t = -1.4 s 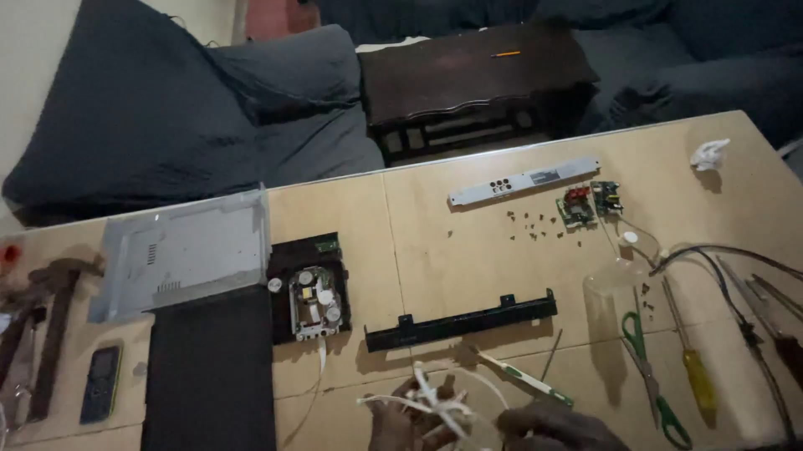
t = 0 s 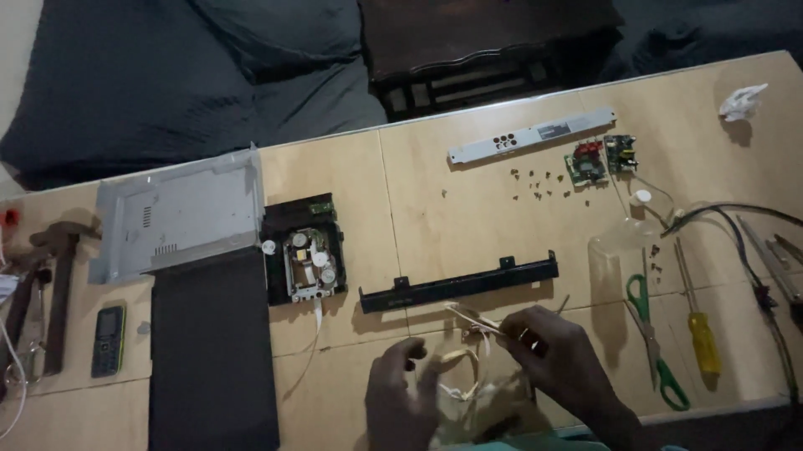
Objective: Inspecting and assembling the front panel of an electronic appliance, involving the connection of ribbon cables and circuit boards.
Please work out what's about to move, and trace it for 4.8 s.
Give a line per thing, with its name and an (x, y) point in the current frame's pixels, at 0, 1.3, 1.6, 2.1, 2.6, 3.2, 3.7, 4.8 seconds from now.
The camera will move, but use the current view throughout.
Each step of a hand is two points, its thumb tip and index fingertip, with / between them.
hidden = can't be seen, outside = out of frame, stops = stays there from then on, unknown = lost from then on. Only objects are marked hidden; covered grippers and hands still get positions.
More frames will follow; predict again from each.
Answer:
long black plastic front panel: (459, 286) (459, 286) (471, 284) (477, 300) (470, 299) (443, 304) (439, 300) (433, 296)
white ribbon cable bundle with small circuit boards: (467, 376) (489, 385) (465, 387) (470, 386) (479, 386) (488, 363) (485, 359) (504, 352)
left hand: (437, 357)/(423, 342) (485, 376)/(485, 375) (400, 328)/(389, 293) (392, 332)/(399, 324) (399, 346)/(383, 317) (354, 359)/(360, 330) (352, 347)/(358, 317) (495, 297)/(463, 251)
right hand: (503, 344)/(505, 336) (499, 360)/(488, 354) (517, 363)/(513, 357) (519, 372)/(510, 354) (524, 379)/(530, 359) (559, 319)/(551, 305) (547, 284)/(540, 280) (551, 296)/(548, 282)

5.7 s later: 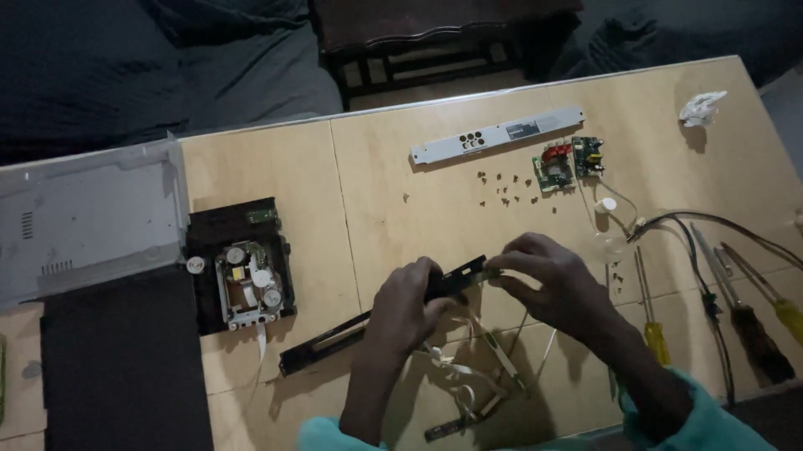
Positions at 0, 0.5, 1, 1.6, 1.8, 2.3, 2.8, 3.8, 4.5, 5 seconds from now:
long black plastic front panel: (376, 318) (377, 326) (376, 328) (376, 330) (375, 330) (376, 328) (376, 331) (375, 339) (362, 399) (409, 405)
white ribbon cable bundle with small circuit boards: (462, 368) (457, 370) (456, 370) (453, 371) (453, 371) (455, 372) (456, 373) (459, 383) (470, 407) (473, 409)
left hand: (454, 304)/(438, 284) (453, 312)/(437, 291) (441, 313)/(444, 291) (433, 301)/(446, 290) (429, 302)/(447, 291) (441, 306)/(445, 289) (448, 303)/(446, 289) (455, 321)/(453, 286) (447, 369)/(429, 295) (467, 399)/(462, 332)
right hand: (495, 286)/(487, 268) (486, 288)/(475, 275) (478, 289)/(476, 286) (476, 294)/(464, 284) (482, 302)/(465, 288) (475, 291)/(479, 282) (478, 291)/(481, 278) (482, 293)/(469, 282) (452, 343)/(447, 322) (466, 350)/(452, 313)

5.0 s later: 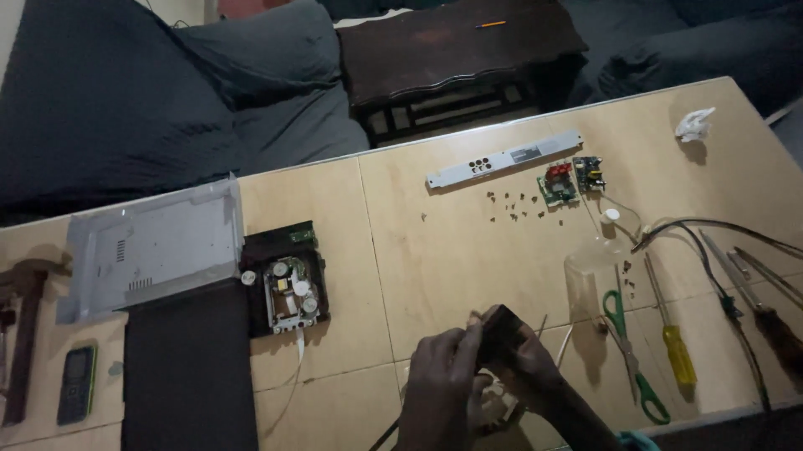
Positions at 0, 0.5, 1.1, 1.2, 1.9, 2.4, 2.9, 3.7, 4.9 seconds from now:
long black plastic front panel: (433, 388) (432, 382) (424, 368) (425, 368) (429, 369) (441, 381) (438, 383) (432, 381) (429, 377)
white ribbon cable bundle with small circuit boards: (492, 395) (482, 388) (477, 372) (478, 372) (476, 380) (488, 390) (487, 388) (482, 398) (476, 406)
left hand: (485, 384)/(475, 317) (473, 364)/(448, 312) (449, 360)/(420, 311) (449, 360)/(423, 315) (460, 365)/(430, 315) (470, 378)/(456, 323) (466, 375)/(450, 322) (450, 376)/(452, 324) (449, 376)/(448, 322)
right hand: (482, 339)/(470, 311) (487, 337)/(480, 325) (481, 329)/(478, 348) (482, 327)/(475, 347) (480, 329)/(480, 338) (486, 327)/(469, 324) (486, 334)/(468, 331) (493, 346)/(475, 328) (493, 338)/(462, 321)

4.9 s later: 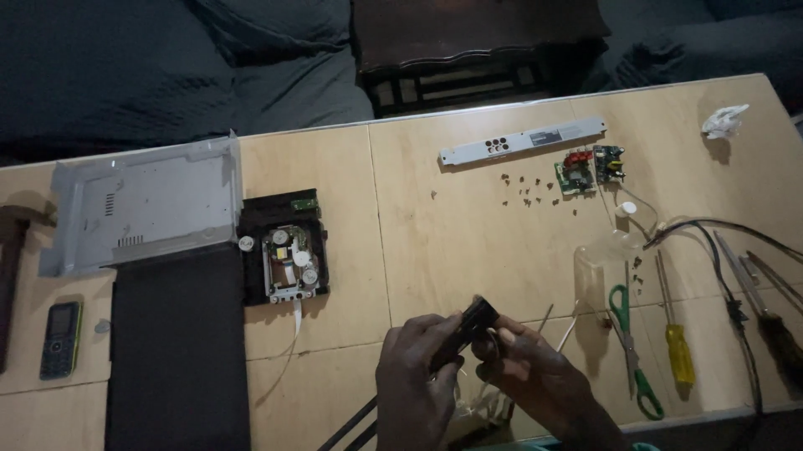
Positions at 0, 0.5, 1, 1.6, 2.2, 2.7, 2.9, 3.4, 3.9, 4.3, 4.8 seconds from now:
long black plastic front panel: (433, 366) (433, 365) (435, 368) (423, 374) (411, 367) (405, 378) (395, 382) (390, 386) (387, 387) (389, 392) (395, 393)
white ribbon cable bundle with small circuit boards: (479, 398) (476, 396) (483, 398) (500, 382) (482, 368) (484, 371) (483, 375) (484, 378) (483, 379) (484, 381) (492, 385)
left hand: (453, 365)/(457, 311) (453, 363)/(459, 312) (459, 365)/(464, 307) (458, 369)/(458, 300) (451, 327)/(457, 319) (448, 344)/(459, 324) (446, 346)/(456, 327) (457, 346)/(459, 317) (454, 343)/(461, 319) (465, 333)/(468, 325) (467, 329)/(463, 332)
right hand: (503, 331)/(470, 310) (500, 333)/(471, 303) (505, 323)/(473, 303) (506, 326)/(493, 305) (497, 319)/(491, 307) (495, 309)/(490, 301) (488, 311)/(488, 302) (490, 315)/(487, 302) (485, 310)/(492, 298) (482, 311)/(480, 299) (477, 314)/(476, 299)

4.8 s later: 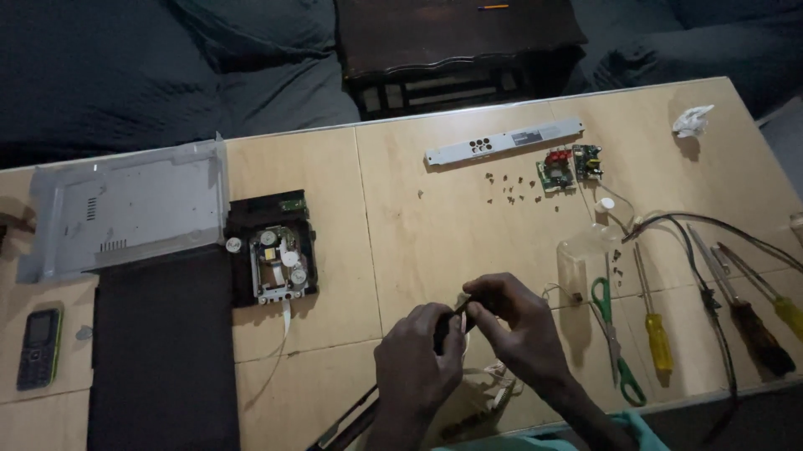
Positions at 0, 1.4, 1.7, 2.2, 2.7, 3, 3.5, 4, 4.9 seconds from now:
long black plastic front panel: (389, 385) (422, 381) (427, 380) (428, 385) (431, 381) (423, 374) (421, 372) (424, 370) (413, 383)
white ribbon cable bundle with small circuit boards: (483, 372) (488, 368) (492, 365) (494, 360) (492, 357) (475, 362) (474, 366) (483, 367) (479, 359)
left hand: (458, 320)/(454, 324) (462, 333)/(461, 323) (472, 340)/(463, 325) (479, 341)/(468, 335) (473, 358)/(467, 320) (457, 342)/(453, 311) (447, 353)/(443, 312) (444, 350)/(447, 322) (447, 359)/(455, 304)
right hand: (467, 305)/(466, 291) (479, 309)/(474, 292) (493, 313)/(484, 296) (503, 316)/(493, 299) (501, 310)/(488, 292) (478, 326)/(485, 299) (497, 328)/(477, 327) (521, 330)/(520, 325) (494, 318)/(492, 306)

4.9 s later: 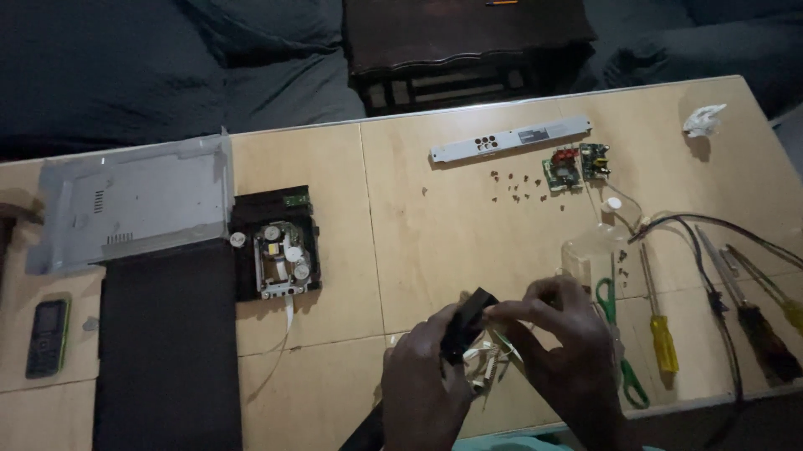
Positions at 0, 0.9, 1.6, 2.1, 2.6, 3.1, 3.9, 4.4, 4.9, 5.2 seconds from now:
long black plastic front panel: (414, 382) (431, 373) (434, 374) (437, 376) (435, 379) (436, 380) (435, 372) (437, 375) (442, 370) (443, 365)
white ribbon cable bundle with small circuit boards: (481, 360) (483, 362) (488, 363) (490, 362) (491, 362) (497, 362) (482, 363) stops
left hand: (448, 358)/(457, 303) (467, 337)/(466, 317) (469, 340)/(477, 328) (473, 338)/(481, 313) (470, 335)/(464, 316) (484, 338)/(481, 327) (459, 323)/(459, 326) (462, 326)/(462, 325) (467, 322)/(470, 321) (462, 325)/(479, 332)
right hand: (497, 318)/(495, 307) (487, 312)/(487, 290) (490, 322)/(491, 299) (492, 321)/(494, 297) (494, 321)/(489, 292) (493, 319)/(498, 303) (491, 341)/(484, 316) (517, 323)/(515, 307) (519, 323)/(519, 303) (525, 323)/(518, 302)

